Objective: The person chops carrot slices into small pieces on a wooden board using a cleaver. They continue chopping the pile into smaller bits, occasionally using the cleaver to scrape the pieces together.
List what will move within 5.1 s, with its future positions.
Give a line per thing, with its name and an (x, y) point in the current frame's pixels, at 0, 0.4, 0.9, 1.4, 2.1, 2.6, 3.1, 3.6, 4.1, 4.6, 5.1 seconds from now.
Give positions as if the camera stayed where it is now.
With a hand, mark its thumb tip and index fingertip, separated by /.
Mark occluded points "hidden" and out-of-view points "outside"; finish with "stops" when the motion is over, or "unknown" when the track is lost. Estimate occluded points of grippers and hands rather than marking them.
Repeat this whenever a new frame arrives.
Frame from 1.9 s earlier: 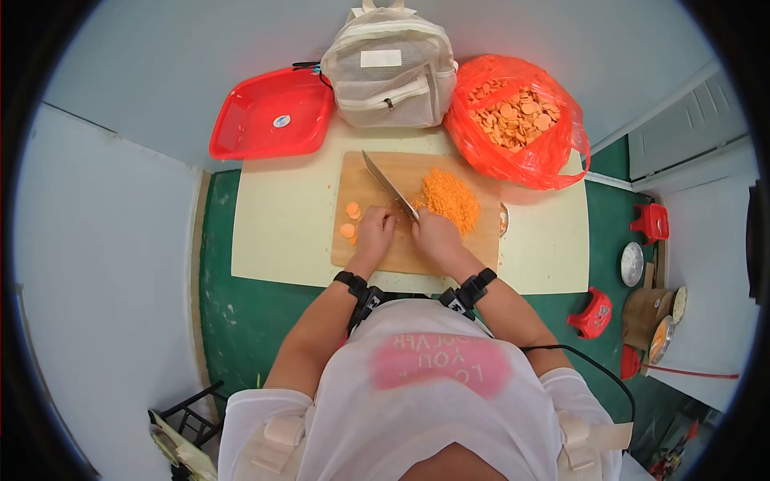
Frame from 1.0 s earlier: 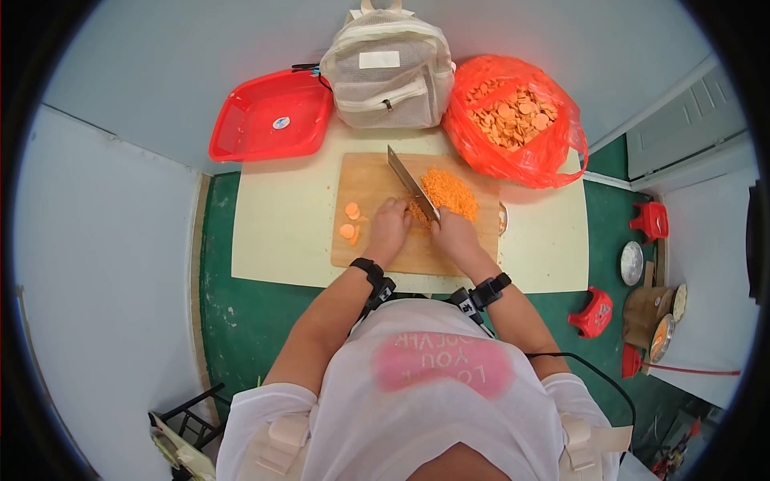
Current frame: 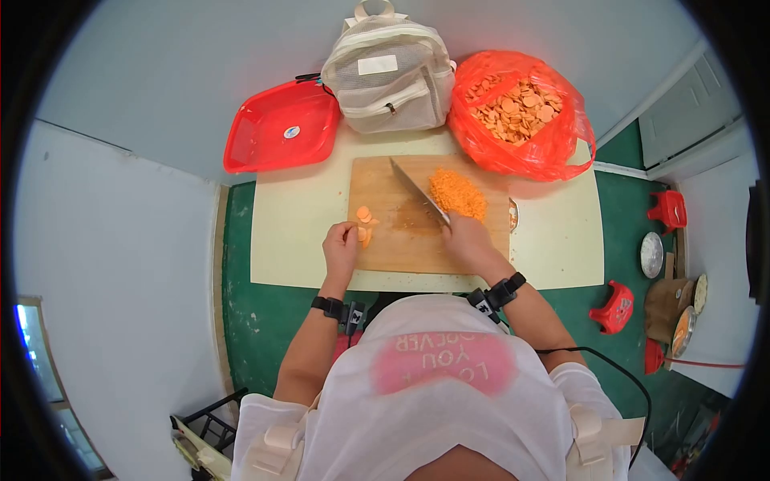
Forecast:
steel cleaver: (419, 191) (427, 187) (427, 187) (429, 186) (433, 187) (440, 186) (438, 187) (429, 190) (405, 203) stops
small stack of carrot slices: (363, 214) (363, 214) (364, 214) (367, 218) (369, 214) (371, 211) (412, 224) (424, 215) hidden hidden hidden
left hand: (354, 229)/(354, 226) (353, 222)/(352, 219) (363, 222)/(359, 208) (367, 216)/(366, 212) (369, 215)/(367, 211) (370, 214)/(370, 202) (410, 229)/(409, 220) (422, 222)/(420, 215) stops
right hand: (445, 230)/(449, 228) (455, 226)/(459, 221) (456, 222)/(461, 219) (460, 223)/(462, 220) (462, 226)/(463, 224) (464, 224)/(464, 223) (457, 225)/(460, 222) (452, 229)/(458, 227) (439, 238)/(444, 236) stops

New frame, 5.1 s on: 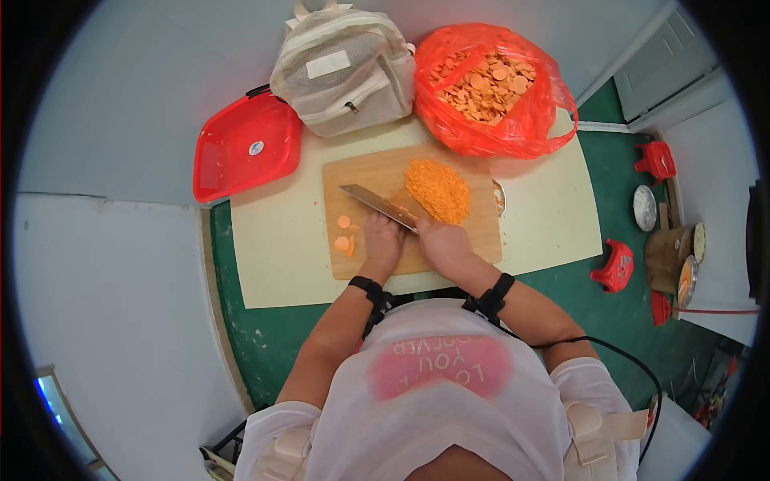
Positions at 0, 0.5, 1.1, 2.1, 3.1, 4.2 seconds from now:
steel cleaver: (380, 207) (401, 195) (420, 190) (431, 191) (384, 208) (380, 207)
left hand: (403, 227)/(404, 215) (367, 187)/(367, 179) (363, 147)/(360, 139) (393, 175)/(389, 174) (404, 229)/(405, 217) (403, 226)/(404, 216)
right hand: (425, 237)/(428, 234) (435, 233)/(440, 229) (449, 230)/(451, 225) (456, 233)/(459, 229) (426, 241)/(431, 236) (424, 235)/(428, 233)

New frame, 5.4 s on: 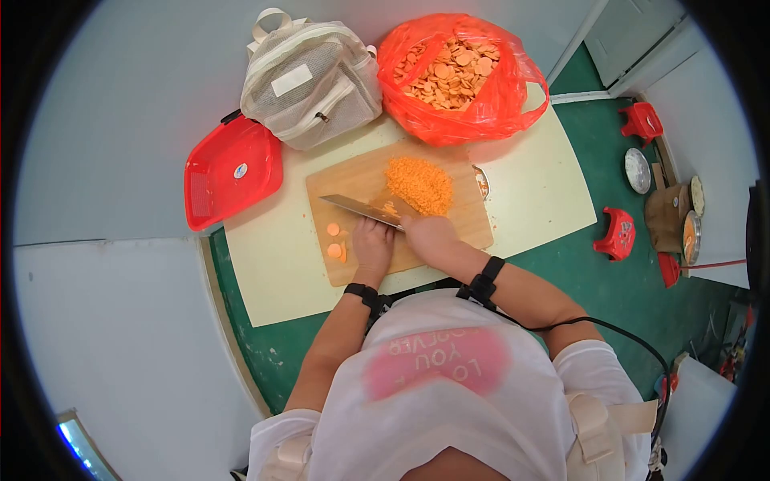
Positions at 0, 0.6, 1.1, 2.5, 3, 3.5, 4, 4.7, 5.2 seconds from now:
right hand: (410, 232)/(412, 230) (410, 234)/(412, 232) (406, 235)/(410, 233) (397, 234)/(400, 230) (406, 240)/(408, 236) (394, 241)/(397, 226) (402, 245)/(407, 231) (393, 239)/(402, 228) (393, 238)/(401, 227)

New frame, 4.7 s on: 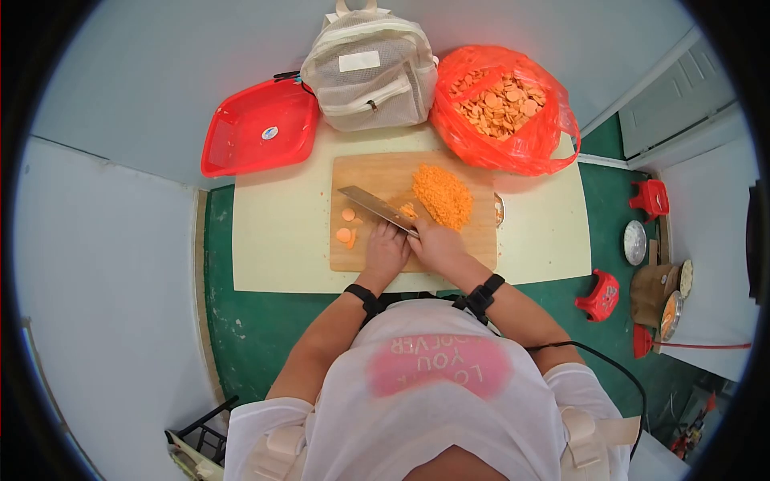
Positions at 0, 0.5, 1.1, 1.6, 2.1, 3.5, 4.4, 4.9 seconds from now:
steel cleaver: (378, 208) (381, 210) (390, 200) (384, 202) (379, 193) (407, 188) (407, 187) (397, 178)
left hand: (409, 240)/(407, 226) (409, 240)/(408, 226) (407, 238)/(407, 224) (407, 240)/(408, 223) (407, 236)/(408, 226) (408, 217)/(407, 208) stops
right hand: (409, 239)/(418, 231) (410, 237)/(418, 229) (417, 230)/(424, 225) (413, 230)/(423, 225) (408, 221)/(417, 218) (428, 223)/(437, 223) (427, 225)/(437, 223) (414, 216)/(425, 212)

